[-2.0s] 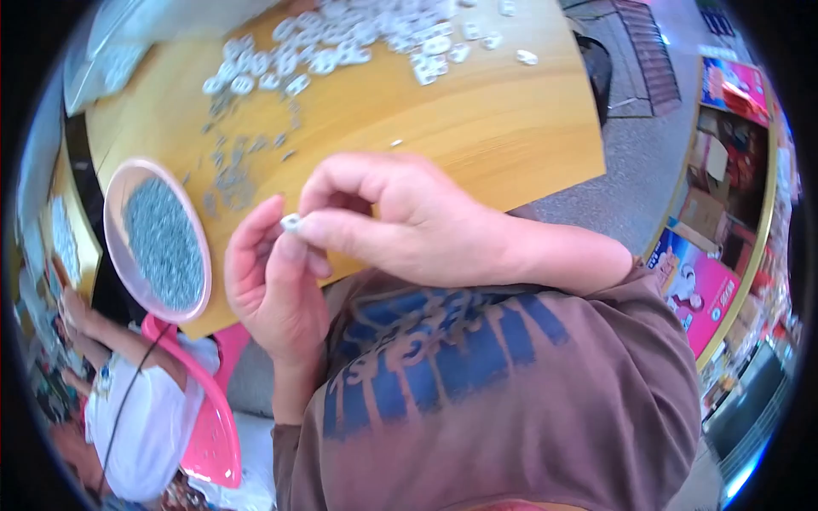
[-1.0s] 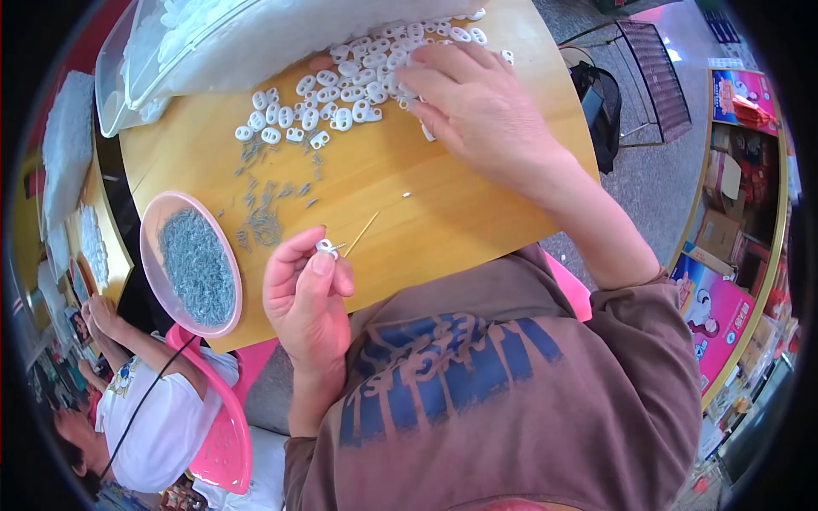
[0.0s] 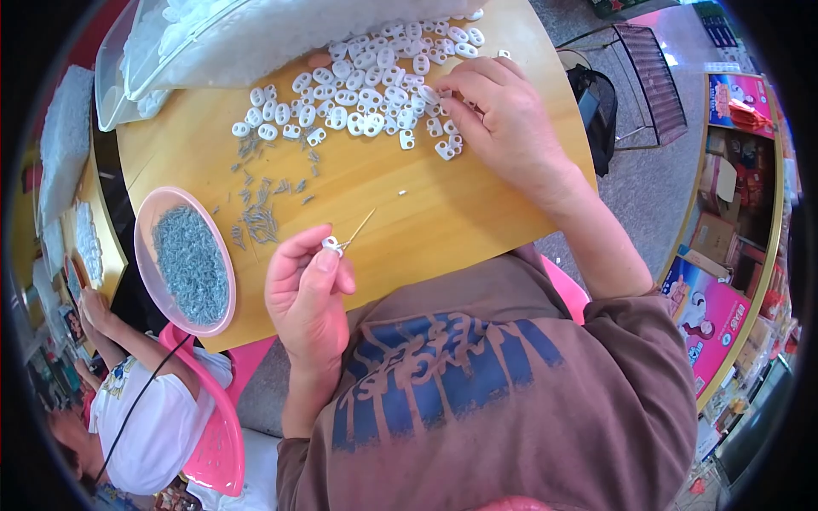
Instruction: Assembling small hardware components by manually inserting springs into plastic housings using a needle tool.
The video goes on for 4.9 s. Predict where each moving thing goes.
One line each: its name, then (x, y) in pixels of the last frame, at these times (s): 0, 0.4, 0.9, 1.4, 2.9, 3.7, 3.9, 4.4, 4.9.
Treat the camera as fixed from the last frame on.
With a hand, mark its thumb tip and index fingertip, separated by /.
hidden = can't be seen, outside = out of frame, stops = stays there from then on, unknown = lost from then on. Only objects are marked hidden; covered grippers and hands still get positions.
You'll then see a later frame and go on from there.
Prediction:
white two-hole plastic cord lock insert: (331, 245) (333, 245) (329, 246) (311, 244) (348, 262) (364, 253) (361, 254) (372, 258) (376, 262)
white oval plastic cord lock housing: (429, 95) (426, 98) (423, 88) (377, 201) (380, 263) (385, 256) (381, 260) (391, 251) (388, 247)
small metal coil spring: (344, 244) (345, 243) (342, 245) (329, 241) (363, 266) hidden hidden hidden hidden
left hand: (326, 255)/(325, 226) (327, 254)/(327, 225) (322, 256)/(322, 228) (302, 255)/(300, 213) (341, 267)/(339, 231) (357, 264)/(344, 232) (354, 265)/(342, 235) (363, 282)/(352, 234) (374, 288)/(349, 246)
right hand: (451, 101)/(449, 87) (438, 100)/(438, 86) (445, 86)/(423, 89) (400, 180)/(368, 176) (401, 254)/(373, 233) (400, 255)/(383, 229) (399, 268)/(380, 232) (405, 276)/(383, 223) (407, 268)/(376, 223)

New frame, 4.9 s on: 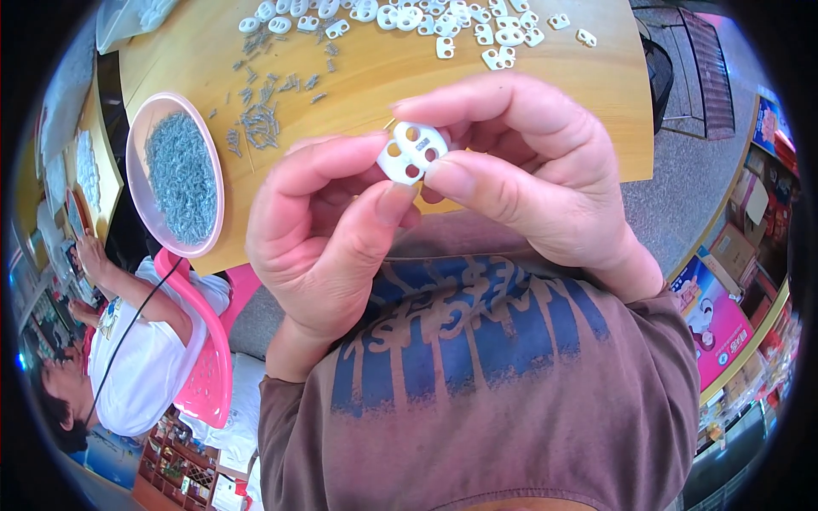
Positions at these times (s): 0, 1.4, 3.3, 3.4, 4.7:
white two-hole plastic cord lock insert: (401, 162) (405, 186) (419, 194) (418, 194) (412, 191)
white oval plastic cord lock housing: (422, 143) (411, 158) (418, 171) (417, 171) (410, 169)
left hand: (393, 200)/(365, 137) (402, 209)/(357, 128) (404, 213)/(382, 156) (404, 213)/(382, 157) (394, 204)/(365, 161)
right hand: (446, 176)/(409, 109) (428, 227)/(400, 139) (437, 216)/(406, 150) (436, 216)/(405, 150) (430, 205)/(394, 131)

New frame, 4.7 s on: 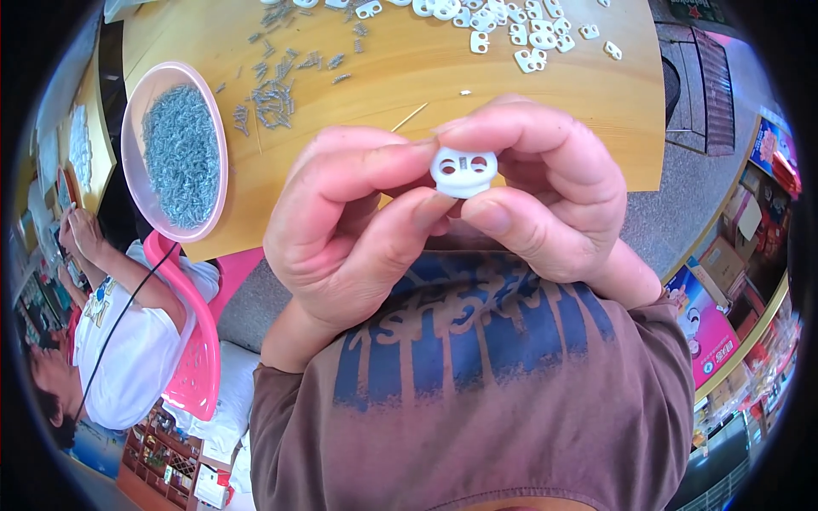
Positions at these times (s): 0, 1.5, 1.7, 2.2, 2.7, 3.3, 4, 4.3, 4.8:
white oval plastic cord lock housing: (463, 166) (456, 156) (453, 164) (452, 182) (447, 173) (453, 163) (455, 162) (451, 164) (458, 176)
left hand: (439, 202)/(416, 153) (427, 194)/(414, 146) (424, 198)/(414, 150) (427, 210)/(416, 161) (417, 200)/(411, 155) (421, 199)/(419, 152) (427, 202)/(423, 149) (417, 203)/(417, 152) (431, 214)/(425, 155)
right hand: (480, 206)/(448, 124) (481, 194)/(442, 115) (473, 212)/(443, 129) (463, 213)/(447, 157) (458, 217)/(438, 144) (472, 217)/(441, 136) (465, 233)/(441, 131) (469, 224)/(438, 130) (481, 222)/(457, 154)

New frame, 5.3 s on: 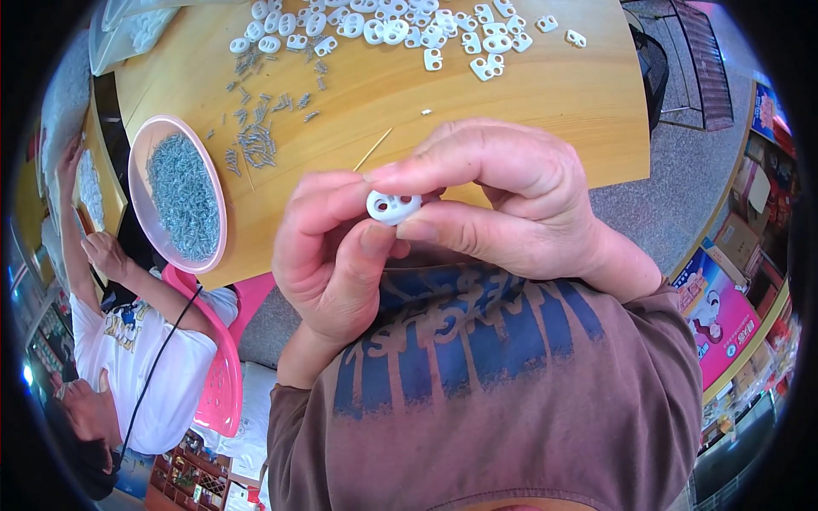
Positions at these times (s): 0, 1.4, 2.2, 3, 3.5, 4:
white two-hole plastic cord lock insert: (395, 218) (358, 205) (355, 207) (352, 245) (356, 233) (372, 235)
white oval plastic cord lock housing: (394, 203) (370, 223) (366, 224) (356, 222) (360, 210) (373, 210)
left hand: (377, 238)/(368, 188) (316, 254)/(325, 164) (332, 250)/(357, 175) (361, 259)/(325, 188) (370, 248)/(326, 182) (380, 242)/(332, 183)
right hand: (416, 234)/(383, 189) (406, 199)/(379, 197) (395, 201)/(379, 202) (390, 254)/(357, 208) (395, 245)/(366, 188) (417, 237)/(380, 181)

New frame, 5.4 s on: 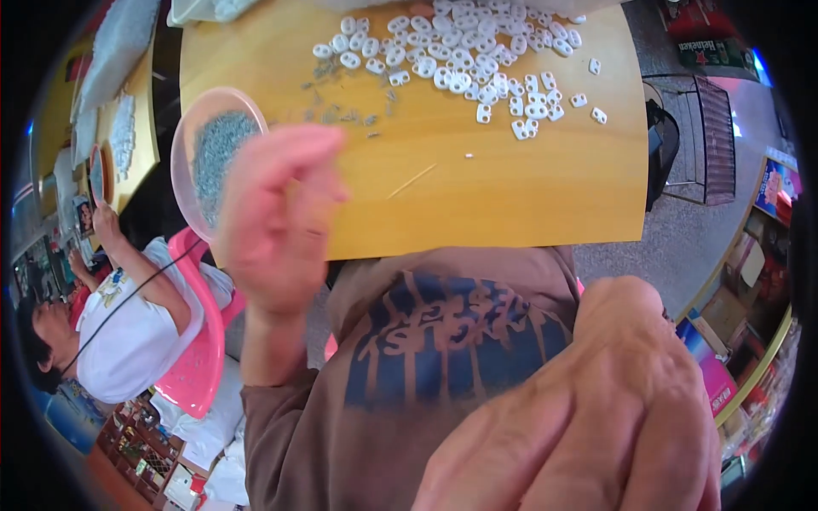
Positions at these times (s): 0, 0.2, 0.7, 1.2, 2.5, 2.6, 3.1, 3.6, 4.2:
left hand: (311, 163)/(318, 136) (395, 231)/(409, 217) (436, 291)/(450, 281) (415, 331)/(422, 322) (377, 165)/(375, 140) (366, 164)/(359, 136) (412, 158)/(359, 97) (425, 160)/(368, 88) unknown
right hand: (622, 372)/(599, 352) (587, 346)/(543, 324) (589, 454)/(534, 460) (602, 483)/outside (442, 274)/(433, 265) (445, 272)/(436, 263) (454, 268)/(442, 261) stops

